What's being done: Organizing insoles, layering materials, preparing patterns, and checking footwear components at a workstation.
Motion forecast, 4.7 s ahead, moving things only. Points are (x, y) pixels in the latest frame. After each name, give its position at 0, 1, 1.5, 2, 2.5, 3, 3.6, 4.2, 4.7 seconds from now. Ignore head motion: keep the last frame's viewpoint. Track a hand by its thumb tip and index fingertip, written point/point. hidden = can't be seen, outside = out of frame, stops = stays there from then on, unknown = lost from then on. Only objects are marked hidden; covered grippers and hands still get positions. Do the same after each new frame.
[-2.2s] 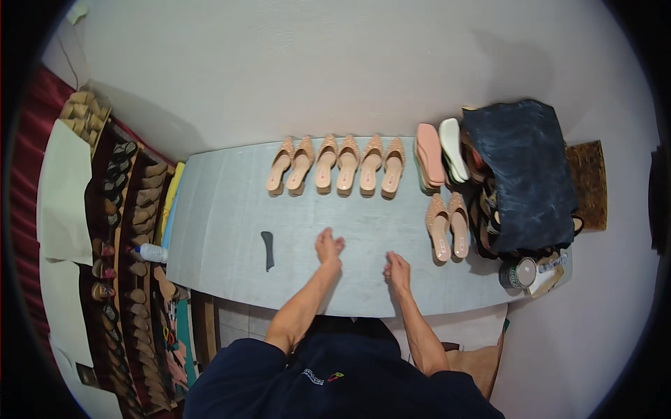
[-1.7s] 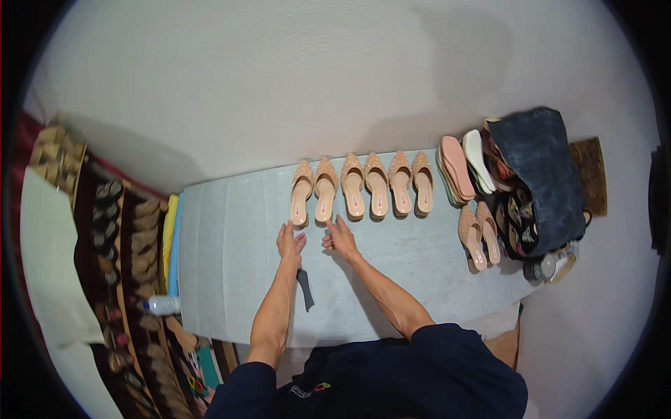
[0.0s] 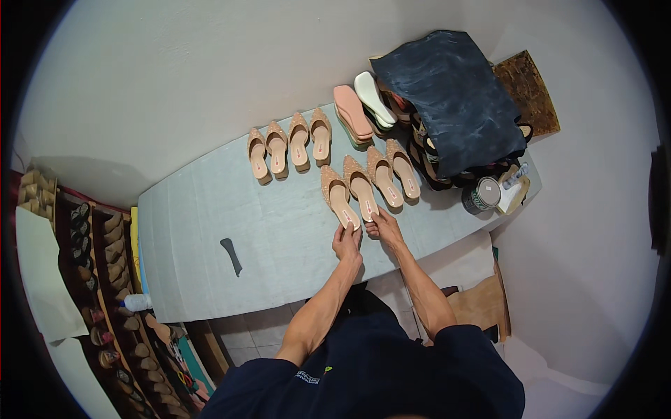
beige pointed mule: (258, 155) (261, 154) (256, 189) (391, 236) (426, 226) stops
beige pointed mule: (277, 149) (281, 148) (277, 179) (420, 238) (447, 230) stops
left hand: (348, 225)/(343, 222) (262, 170)/(265, 174) (264, 217)/(267, 213) (375, 267)/(372, 259) (413, 242)/(410, 240) (405, 240)/(401, 234) (276, 294)/(286, 289) (225, 343)/(228, 337) (237, 337)/(239, 337)
right hand: (372, 214)/(372, 206) (284, 166)/(294, 167) (295, 209)/(297, 202) (410, 276)/(410, 265) (436, 250)/(433, 245) (441, 256)/(436, 254) (276, 293)/(275, 275) (206, 315)/(217, 313) (228, 311)/(233, 313)

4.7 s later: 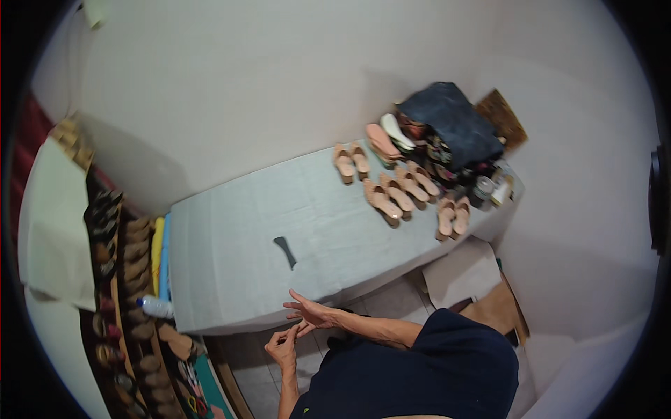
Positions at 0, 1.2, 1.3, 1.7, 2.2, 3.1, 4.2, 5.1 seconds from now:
dark curved pattern piece: (285, 251) (285, 251) (285, 251) (285, 251) (285, 251) (285, 251) (288, 278) (326, 255)
left hand: (291, 329)/(293, 331) (338, 335)/(337, 342) (330, 336)/(332, 347) (331, 325)/(344, 324) (353, 330)/(353, 334) (307, 342)/(317, 347) (252, 283)/(258, 293) (356, 279)/(357, 278)
right hand: (293, 290)/(285, 307) (345, 303)/(334, 316) (341, 315)/(336, 320) (341, 322)/(350, 331) (350, 298)/(339, 314) (313, 291)/(315, 291) (304, 284)/(299, 281) (388, 275)/(385, 275)

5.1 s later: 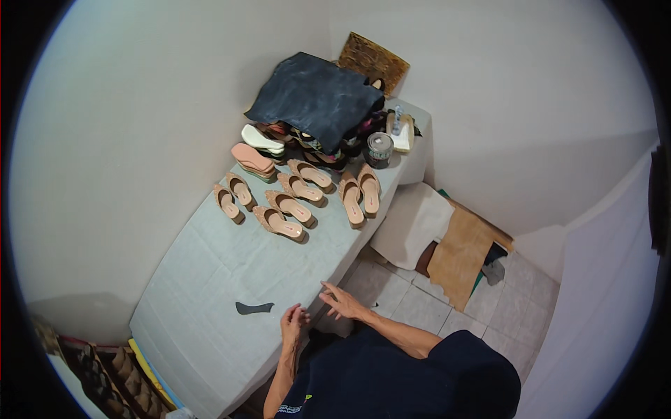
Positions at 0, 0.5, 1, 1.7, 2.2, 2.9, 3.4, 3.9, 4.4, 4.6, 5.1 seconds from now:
white rectangular sheet: (411, 224) (411, 224) (411, 224) (411, 224) (411, 224) (411, 224) (423, 228) (477, 240) (387, 241) (290, 253) (226, 341)
left hand: (300, 310)/(302, 306) (299, 285)/(300, 281) (276, 213)/(280, 209) (331, 199)/(333, 197) (369, 265)/(372, 265) (374, 253)/(368, 259) (403, 244)/(400, 242) (468, 209)/(468, 199) (283, 269)/(284, 239) (171, 325)/(169, 295) (197, 395)/(195, 388)
right hand: (323, 295)/(325, 291) (312, 265)/(301, 265) (331, 196)/(327, 199) (352, 197)/(348, 203) (390, 259)/(385, 262) (428, 297)/(423, 297) (434, 297)/(430, 298) (480, 289)/(457, 283) (475, 257)/(450, 261) (425, 227)/(400, 235) (275, 251)/(262, 269)

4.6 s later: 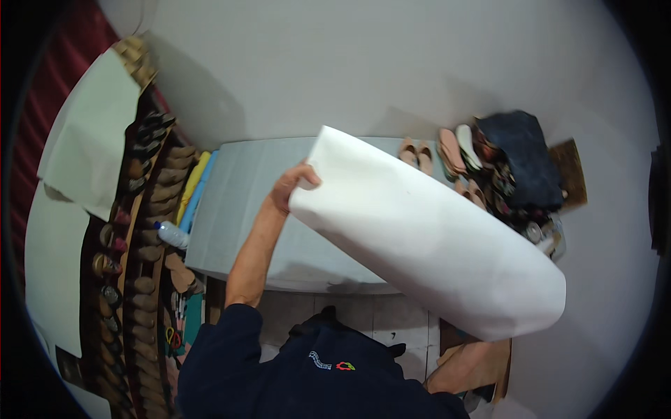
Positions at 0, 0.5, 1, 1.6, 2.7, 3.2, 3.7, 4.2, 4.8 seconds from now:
beige pointed mule: (408, 153) (408, 153) (408, 153) (408, 153) (408, 153) (408, 153) (408, 153) (410, 159) (403, 197)
beige pointed mule: (425, 157) (425, 157) (425, 157) (425, 157) (425, 157) (425, 157) (425, 157) (426, 164) (452, 171)
white rectangular sheet: (425, 236) (295, 235) (260, 220) (199, 158) (245, 196) stops
left hand: (319, 181)/(339, 162) (217, 240)/(220, 234) (200, 242)/(195, 229) (164, 241)/(159, 228) (261, 273)/(251, 261) (301, 253)/(303, 247) (368, 227)/(361, 223) (402, 176)/(397, 178) (374, 222)/(376, 220)
right hand: (497, 317)/(477, 304) (412, 223)/(385, 223) (328, 139)/(327, 142) (256, 84)/(259, 87) (327, 205)/(335, 197) (361, 255)/(370, 250) (416, 218)/(417, 218) (422, 177)/(424, 179) (443, 198)/(443, 196)

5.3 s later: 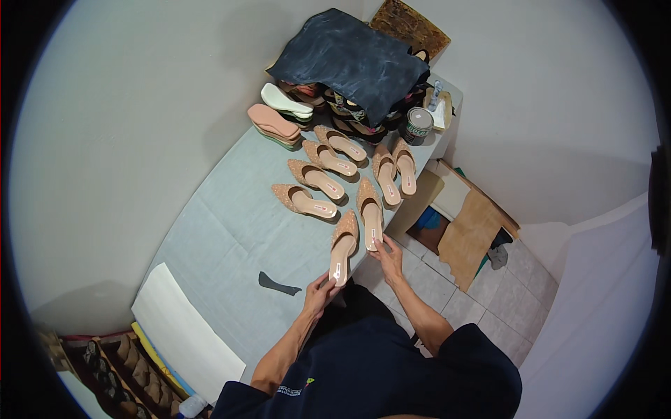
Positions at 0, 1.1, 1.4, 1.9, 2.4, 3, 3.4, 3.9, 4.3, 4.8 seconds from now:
beige pointed mule: (370, 214) (366, 200) stops
dark curved pattern piece: hidden (277, 283) (285, 277) (278, 300) (357, 215) (458, 112) hidden hidden hidden hidden
left hand: (335, 281)/(334, 272) (294, 283)/(265, 280) (300, 283)/(272, 278) (297, 305)/(268, 306) (340, 274)/(318, 256) (370, 202)/(352, 192) (377, 204)/(367, 199) (347, 252)/(351, 242) (337, 344)/(335, 335) (327, 410)/(314, 396)
right hand: (377, 241)/(378, 235) (317, 213)/(318, 201) (315, 229)/(312, 224) (289, 296)/(291, 294) (367, 230)/(365, 222) (463, 120)/(463, 118) (447, 85)/(447, 84) (359, 239)/(340, 239) (376, 375)/(350, 376) (356, 417)/(332, 414)

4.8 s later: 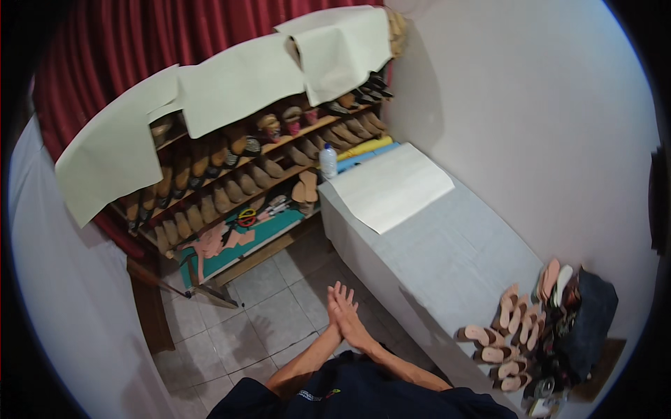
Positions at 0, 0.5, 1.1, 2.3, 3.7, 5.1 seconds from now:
large notched white sheet: (110, 152) (110, 152) (110, 152) (110, 152) (38, 121) (482, 214)
left hand: (333, 290)/(341, 284) (311, 279)/(313, 284) (290, 289)/(294, 273) (167, 208)/(175, 212) unknown
right hand: (335, 313)/(335, 292) (321, 270)/(314, 274) (301, 289)/(293, 282) (217, 185)/(216, 180) (186, 122)/(178, 112) (511, 275)/(510, 275)

